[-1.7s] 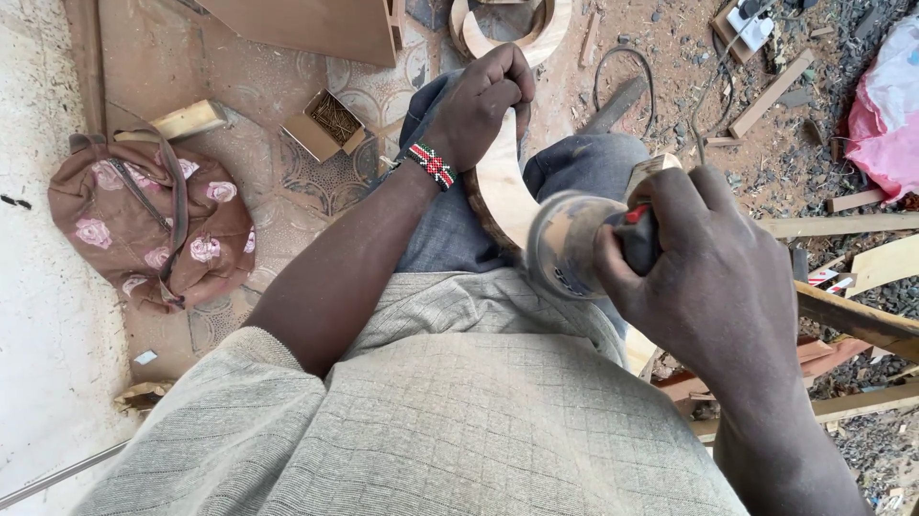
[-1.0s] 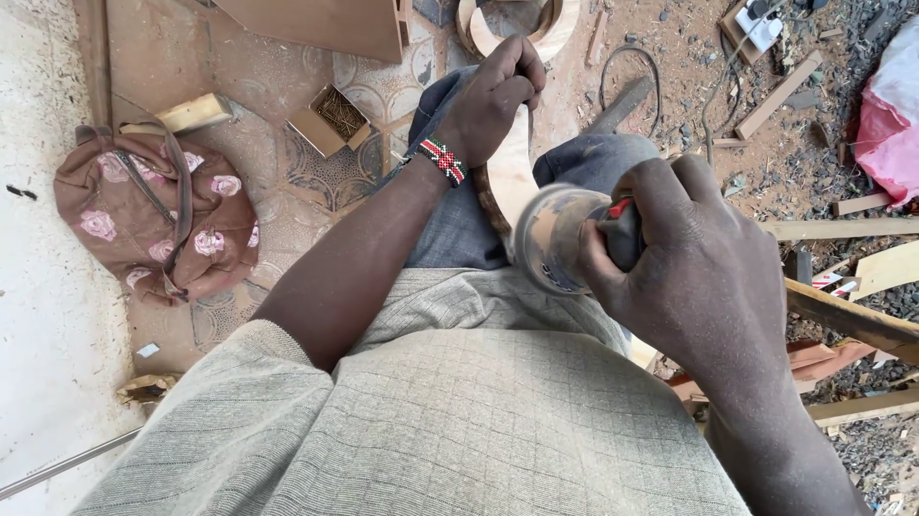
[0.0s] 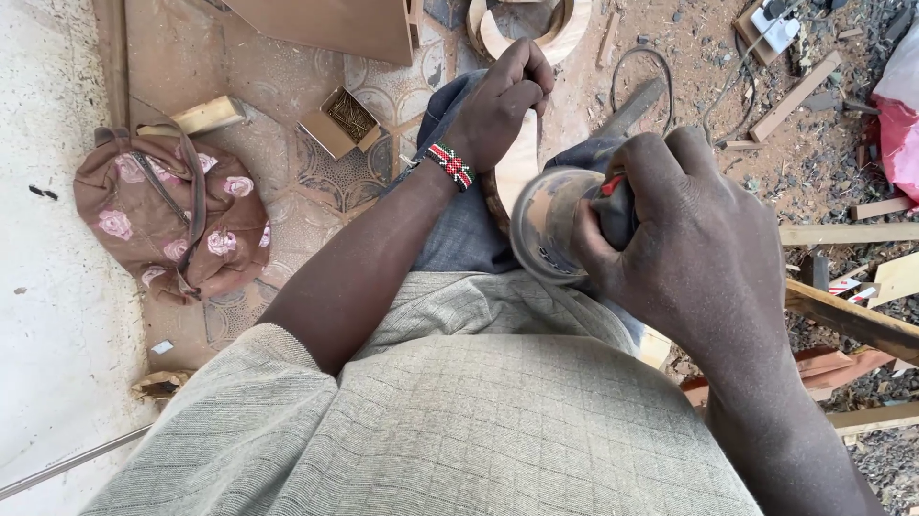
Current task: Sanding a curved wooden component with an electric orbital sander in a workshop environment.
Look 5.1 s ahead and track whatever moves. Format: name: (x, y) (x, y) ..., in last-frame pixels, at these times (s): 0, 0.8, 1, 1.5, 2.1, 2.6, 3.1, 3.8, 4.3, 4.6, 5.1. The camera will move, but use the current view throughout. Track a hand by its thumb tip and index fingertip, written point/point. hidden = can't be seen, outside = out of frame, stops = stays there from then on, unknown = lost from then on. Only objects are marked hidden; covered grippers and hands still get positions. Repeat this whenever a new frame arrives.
blue and grey orbital sander: (577, 222) (650, 253) (671, 252) (722, 200) (721, 157) (721, 171) (723, 177) (726, 172) (724, 184) (731, 182) (728, 174)
crescent-shaped wooden piece: (507, 195) (559, 245) (574, 249) (581, 257) (578, 257) stops
left hand: (533, 93)/(545, 86) (531, 93)/(545, 86) (541, 95)/(554, 89) (554, 87)/(562, 97) (544, 83)/(561, 90) stops
right hand: (591, 202)/(632, 177) (668, 238)/(714, 220) (696, 236)/(741, 219) (773, 161)/(804, 152) (757, 108)/(797, 94) (767, 126)/(796, 114) (767, 136)/(801, 132) (773, 130)/(807, 123) (771, 145)/(802, 142) (778, 145)/(812, 151) (780, 133)/(817, 131)

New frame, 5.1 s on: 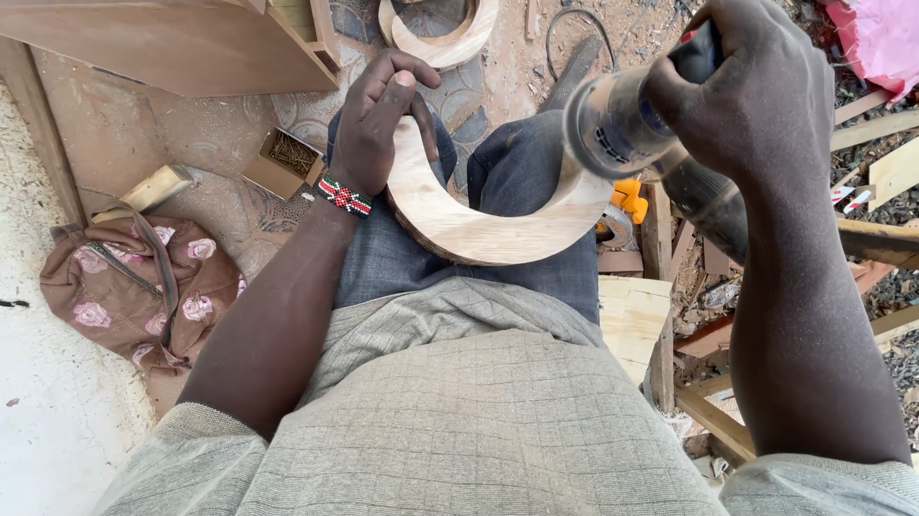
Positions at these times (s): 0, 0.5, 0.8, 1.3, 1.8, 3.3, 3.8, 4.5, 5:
blue and grey orbital sander: (633, 112) (633, 118) (631, 116) (623, 131) (627, 107) (629, 111) (621, 115) (591, 199) (728, 232)
left hand: (406, 78)/(433, 79) (405, 78)/(431, 79) (405, 77)/(431, 78) (403, 80)/(431, 80) (405, 80)/(431, 84) (400, 81)/(426, 82) (400, 84)/(428, 87) (408, 86)/(430, 91) (507, 257)/(468, 206)
right hand: (668, 56)/(701, 43) (666, 70)/(692, 59) (667, 64)/(701, 52) (658, 80)/(678, 69) (659, 59)/(687, 33) (653, 60)/(675, 31) (647, 62)/(667, 33) (614, 166)/(642, 160) (782, 229)/(800, 225)

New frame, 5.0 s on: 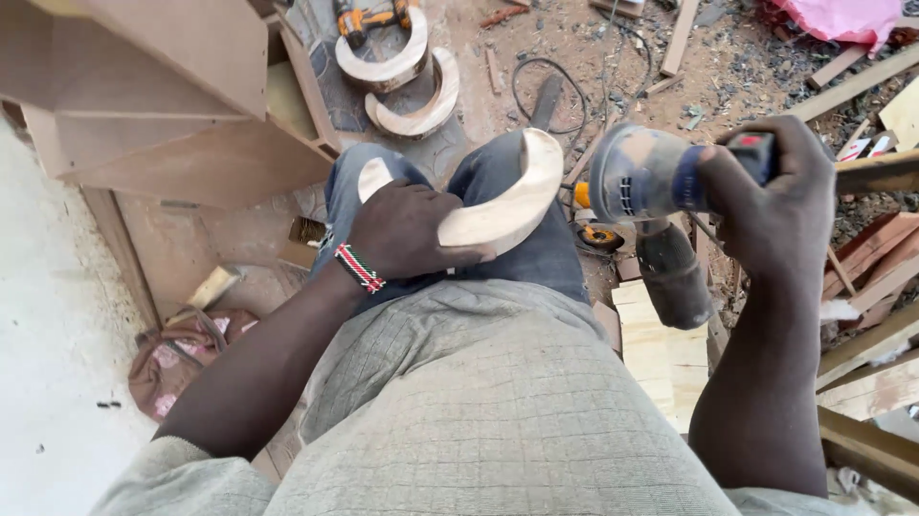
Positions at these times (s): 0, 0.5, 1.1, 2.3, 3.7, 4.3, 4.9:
blue and grey orbital sander: (668, 178) (706, 192) (588, 160) (560, 157) (547, 159) (565, 159) (568, 168)
crescent-shaped wooden piece: (474, 231) (488, 223) (490, 217) (486, 223) stops
left hand: (485, 257)/(443, 224) (458, 189)/(425, 238) (448, 181)/(454, 222) stops
right hand: (709, 160)/(727, 152) (771, 162)/(771, 159) (610, 128)/(627, 122) (582, 116)/(608, 108) (567, 121)/(594, 113) (586, 119)/(611, 112) (595, 127)/(618, 116)

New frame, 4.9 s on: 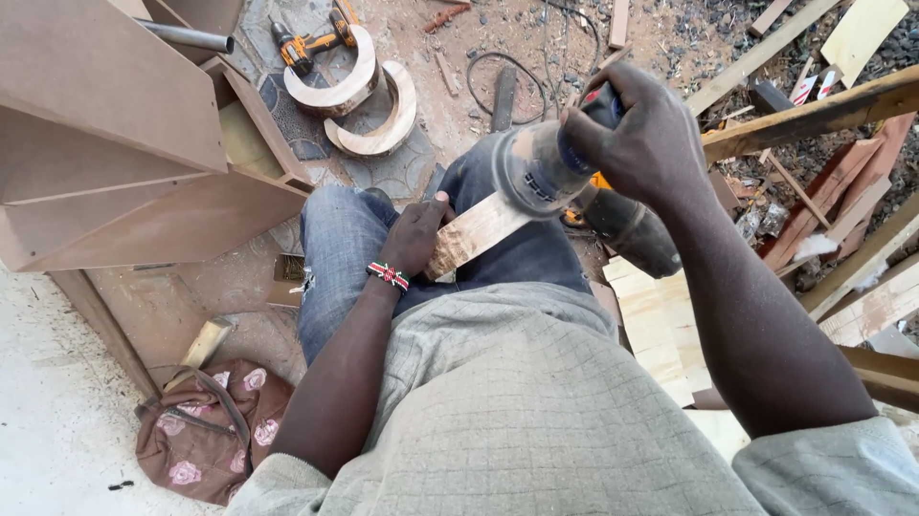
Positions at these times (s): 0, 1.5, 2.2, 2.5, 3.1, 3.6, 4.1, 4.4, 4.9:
blue and grey orbital sander: (554, 161) (566, 147) (555, 139) (553, 137) (521, 163) (536, 158) (580, 136) (573, 139) (572, 128)
right hand: (574, 116)/(594, 101) (585, 103)/(608, 96) (574, 92)/(600, 91) (569, 99)/(591, 92) (533, 118)/(557, 113) (544, 112)/(569, 110) (598, 90)/(621, 84) (589, 90)/(604, 82) (588, 82)/(607, 69)

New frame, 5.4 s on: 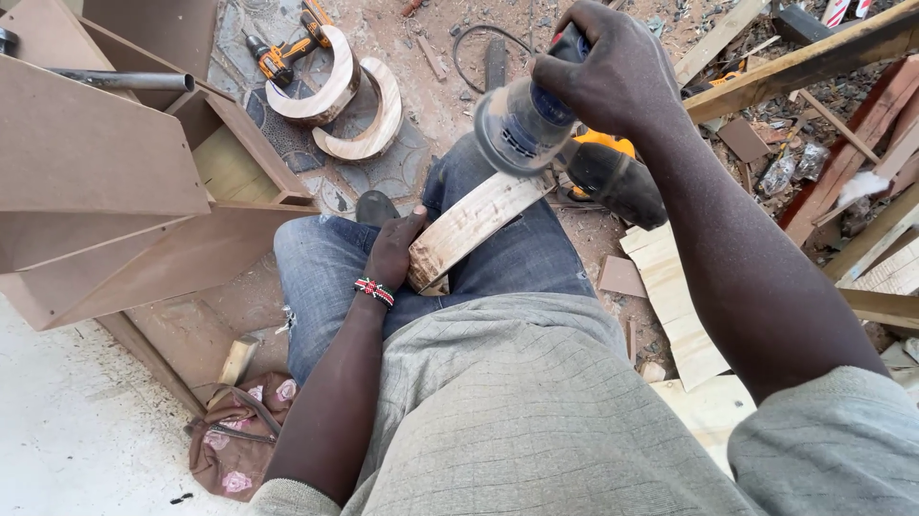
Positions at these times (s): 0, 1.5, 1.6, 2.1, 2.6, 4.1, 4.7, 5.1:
blue and grey orbital sander: (536, 116) (502, 131) (496, 139) (492, 140) (495, 138) (555, 129) (581, 133) (593, 147)
right hand: (543, 66)/(562, 45) (505, 78)/(521, 67) (490, 86)/(507, 70) (490, 94)/(499, 76) (491, 87)/(501, 75) (567, 79)/(584, 66) (590, 86)/(601, 81) (605, 100)/(612, 107)

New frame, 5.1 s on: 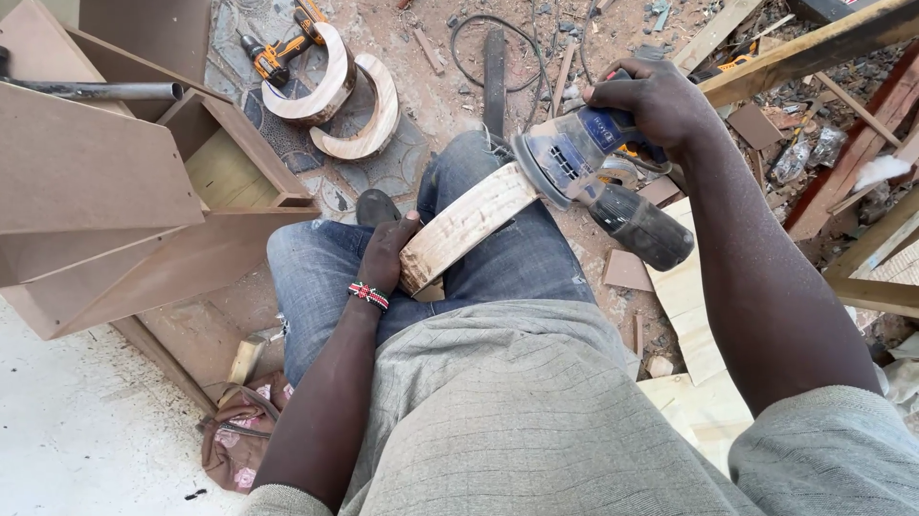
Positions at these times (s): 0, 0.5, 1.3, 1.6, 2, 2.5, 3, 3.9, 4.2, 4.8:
blue and grey orbital sander: (580, 143) (549, 140) (512, 141) (547, 124) (576, 140) (589, 154) (589, 157) (462, 198) (467, 175) (452, 193)
left hand: (411, 215)/(425, 239) (411, 214)/(421, 243) (411, 211)/(420, 242) (415, 215)/(419, 248) (413, 215)/(423, 240) (411, 214)/(417, 245) (415, 213)/(423, 246) (416, 201)/(438, 237) stops
right hand: (590, 96)/(598, 102) (553, 92)/(566, 75) (517, 89)/(530, 70) (547, 77)/(554, 61) (586, 87)/(589, 88) (604, 104)/(612, 109) (607, 110)/(608, 113) (457, 168)/(478, 146) (467, 131)/(486, 112) (455, 152)/(475, 138)

